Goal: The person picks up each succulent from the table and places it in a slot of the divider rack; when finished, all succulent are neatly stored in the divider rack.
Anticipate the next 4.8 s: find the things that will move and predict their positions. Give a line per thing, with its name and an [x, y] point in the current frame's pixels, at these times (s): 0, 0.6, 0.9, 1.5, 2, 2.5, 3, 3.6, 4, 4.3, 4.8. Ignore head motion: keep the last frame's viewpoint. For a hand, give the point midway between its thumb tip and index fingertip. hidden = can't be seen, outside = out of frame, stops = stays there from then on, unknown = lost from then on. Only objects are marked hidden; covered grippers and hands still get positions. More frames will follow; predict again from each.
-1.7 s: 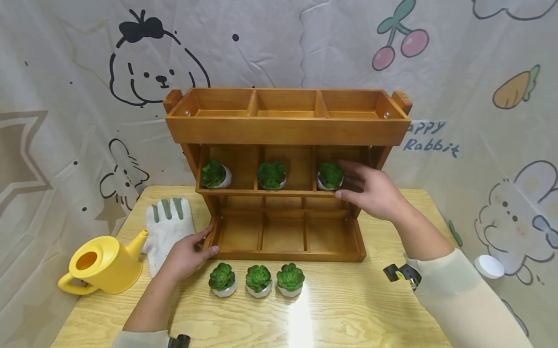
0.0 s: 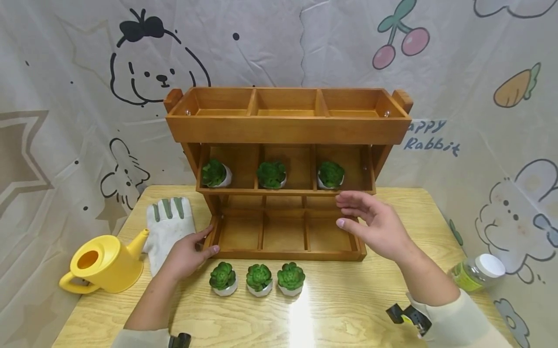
green succulent in white pot: [291, 278] [291, 278] [291, 278] [291, 278] [291, 278] [291, 278] [291, 279] [291, 279] [295, 276] [299, 274] [305, 265]
right hand: [336, 208] [321, 228] [315, 237] [305, 254] [299, 264] [293, 271] [288, 275] [289, 278] [293, 276] [297, 273] [303, 265]

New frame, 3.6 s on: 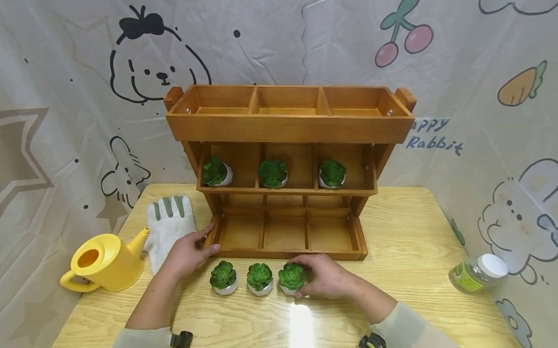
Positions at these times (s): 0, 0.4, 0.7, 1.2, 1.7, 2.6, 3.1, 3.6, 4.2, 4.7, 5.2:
green succulent in white pot: [292, 278] [296, 276] [300, 273] [306, 265] [313, 252] [322, 239] stops
right hand: [289, 278] [294, 275] [298, 272] [304, 264] [311, 253] [320, 238] [322, 234] [320, 236] [320, 237] [322, 232] [322, 225]

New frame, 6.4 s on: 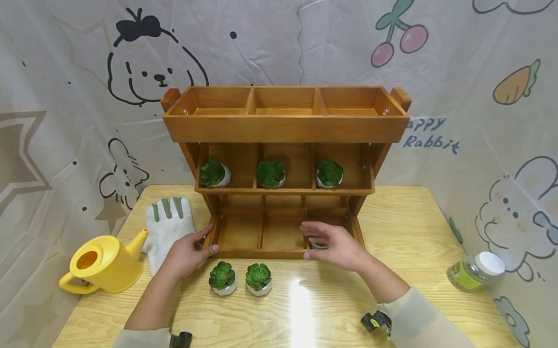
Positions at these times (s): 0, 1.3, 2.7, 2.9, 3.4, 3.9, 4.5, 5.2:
green succulent in white pot: [258, 279] [258, 279] [258, 280] [258, 280] [262, 274] [263, 266] [263, 257] [268, 244]
right hand: [301, 238] [276, 262] [257, 276] [258, 276] [260, 271] [262, 263] [262, 254] [267, 241]

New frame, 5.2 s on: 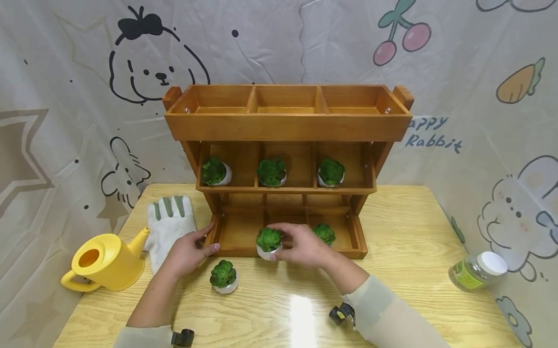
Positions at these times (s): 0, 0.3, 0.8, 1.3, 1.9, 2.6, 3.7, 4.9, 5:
green succulent in white pot: [269, 243] [271, 238] stops
right hand: [269, 240] [271, 235] [273, 229] [272, 231] [272, 232] [273, 230] [268, 228] [247, 251] [246, 253]

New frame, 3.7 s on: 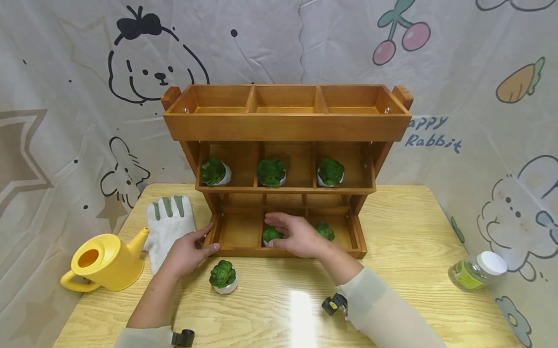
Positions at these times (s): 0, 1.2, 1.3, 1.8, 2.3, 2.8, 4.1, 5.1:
green succulent in white pot: [223, 276] [223, 276] [223, 276] [223, 276] [223, 276] [223, 276] [227, 278] [229, 262]
right hand: [267, 228] [247, 251] [245, 253] [237, 259] [231, 271] [230, 275] [227, 275] [231, 259]

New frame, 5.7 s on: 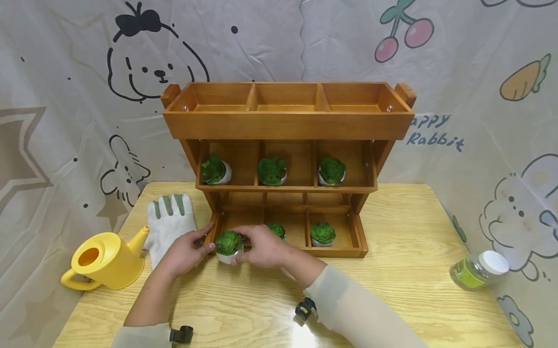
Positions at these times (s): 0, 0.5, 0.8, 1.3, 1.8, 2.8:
green succulent in white pot: [230, 246] [228, 236] stops
right hand: [230, 244] [228, 233] stops

